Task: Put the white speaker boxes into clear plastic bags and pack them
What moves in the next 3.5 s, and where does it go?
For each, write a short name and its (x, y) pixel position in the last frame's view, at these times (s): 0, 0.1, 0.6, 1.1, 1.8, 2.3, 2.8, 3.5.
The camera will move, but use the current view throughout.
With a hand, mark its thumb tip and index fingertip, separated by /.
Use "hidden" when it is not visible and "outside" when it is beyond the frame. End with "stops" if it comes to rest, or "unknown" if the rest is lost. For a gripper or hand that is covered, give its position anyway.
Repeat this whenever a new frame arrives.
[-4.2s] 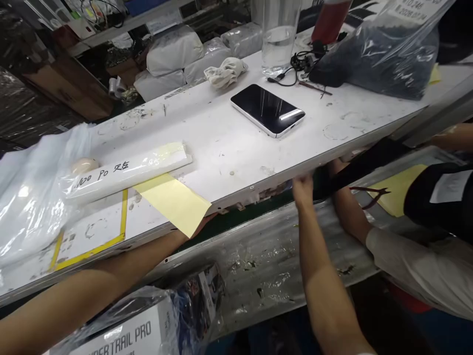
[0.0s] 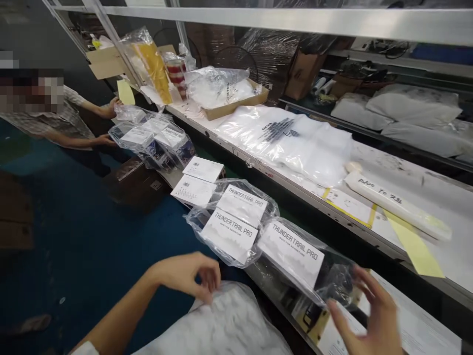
clear plastic bag: (285, 141) (285, 141) (285, 141) (285, 141) (285, 141) (282, 143) (209, 193) (188, 186)
left hand: (219, 302)/(223, 286) (208, 266)/(215, 237) (211, 224)/(218, 215) (178, 181)/(173, 174) (170, 162)/(179, 167) (225, 111)/(226, 111) (176, 103)/(187, 110) (133, 117)/(151, 141)
right hand: (312, 280)/(342, 248) (283, 267)/(310, 228) (239, 236)/(247, 204) (206, 209)/(203, 197) (240, 120)/(242, 124) (223, 139)/(235, 125) (163, 123)/(180, 103) (177, 142)/(186, 148)

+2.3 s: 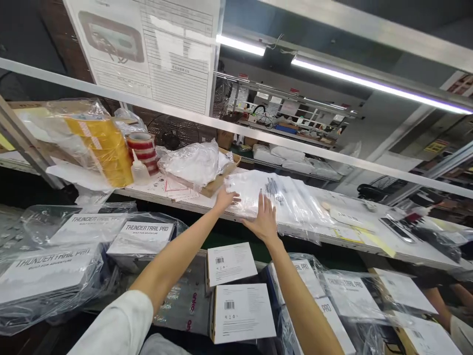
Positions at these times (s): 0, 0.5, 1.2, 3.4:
white speaker box: (242, 313) (242, 313) (242, 313) (218, 347)
clear plastic bag: (273, 197) (261, 291) (218, 302) outside
left hand: (239, 188)/(234, 186) (225, 206)/(228, 206) (183, 261)/(198, 279) (190, 321)/(189, 319)
right hand: (246, 216)/(253, 198) (257, 250)/(253, 211) (269, 262)/(265, 260) (261, 339)/(256, 352)

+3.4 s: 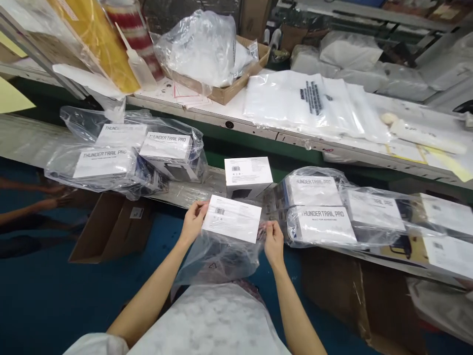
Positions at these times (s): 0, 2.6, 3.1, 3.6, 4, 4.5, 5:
white speaker box: (232, 221) (144, 206) (127, 181) (114, 163) stops
clear plastic bag: (220, 254) (144, 211) (127, 184) (114, 165) stops
clear plastic bag: (314, 104) (314, 104) (314, 104) (314, 104) (320, 93) (378, 91) (340, 112)
left hand: (209, 203)/(210, 204) (109, 194)/(116, 195) unknown
right hand: (267, 221)/(262, 229) (159, 212)/(172, 180) (147, 190)/(135, 176) (270, 88)/(268, 95) (388, 26)/(359, 65) outside/(466, 87) (401, 158)/(443, 81)

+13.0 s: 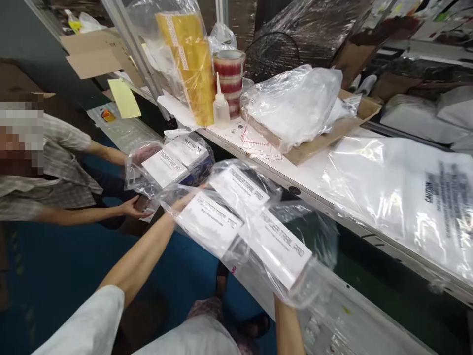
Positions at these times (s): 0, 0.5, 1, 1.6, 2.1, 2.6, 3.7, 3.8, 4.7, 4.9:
white speaker box: hidden hidden hidden hidden outside outside (458, 352) stops
bagged Thundertrail Pro box: (239, 190) (217, 166) stops
bagged Thundertrail Pro box: (209, 223) (191, 194) stops
clear plastic bag: (406, 197) (406, 197) (406, 197) (406, 197) (406, 197) (406, 197) outside hidden hidden hidden

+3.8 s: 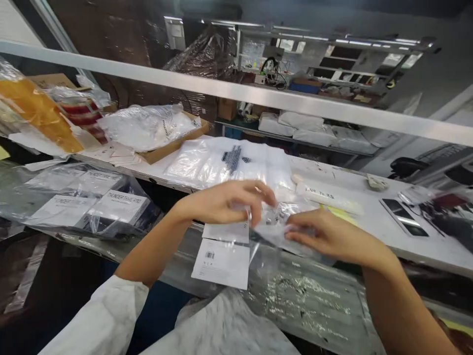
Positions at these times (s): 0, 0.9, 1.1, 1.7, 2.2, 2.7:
clear plastic bag: (270, 237) (352, 260) (337, 286) (315, 236) (297, 298) (228, 308)
left hand: (251, 220)/(258, 232) (353, 219)/(337, 209) (359, 222)/(343, 204) (373, 257)/(349, 219) (280, 256)/(276, 258) (198, 273)/(197, 268)
right hand: (288, 235)/(293, 242) outside/(415, 258) (422, 298)/(383, 270) (375, 213)/(378, 213) (289, 265)/(273, 246) (242, 286)/(247, 294)

